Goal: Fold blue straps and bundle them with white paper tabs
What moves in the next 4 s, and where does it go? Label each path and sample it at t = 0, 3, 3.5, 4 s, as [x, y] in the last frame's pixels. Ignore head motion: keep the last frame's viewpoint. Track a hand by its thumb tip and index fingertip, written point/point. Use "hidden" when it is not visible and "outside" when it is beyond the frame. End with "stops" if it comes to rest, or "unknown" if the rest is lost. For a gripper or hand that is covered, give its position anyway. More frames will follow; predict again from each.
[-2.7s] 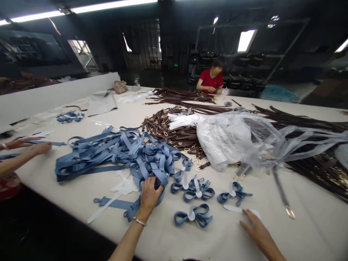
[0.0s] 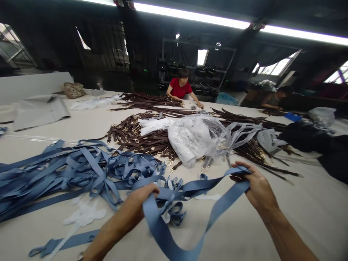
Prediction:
long blue strap with slider: [215, 212] hidden hidden [210, 172]
left hand: [151, 202]/[156, 199] [109, 186]/[109, 179] unknown

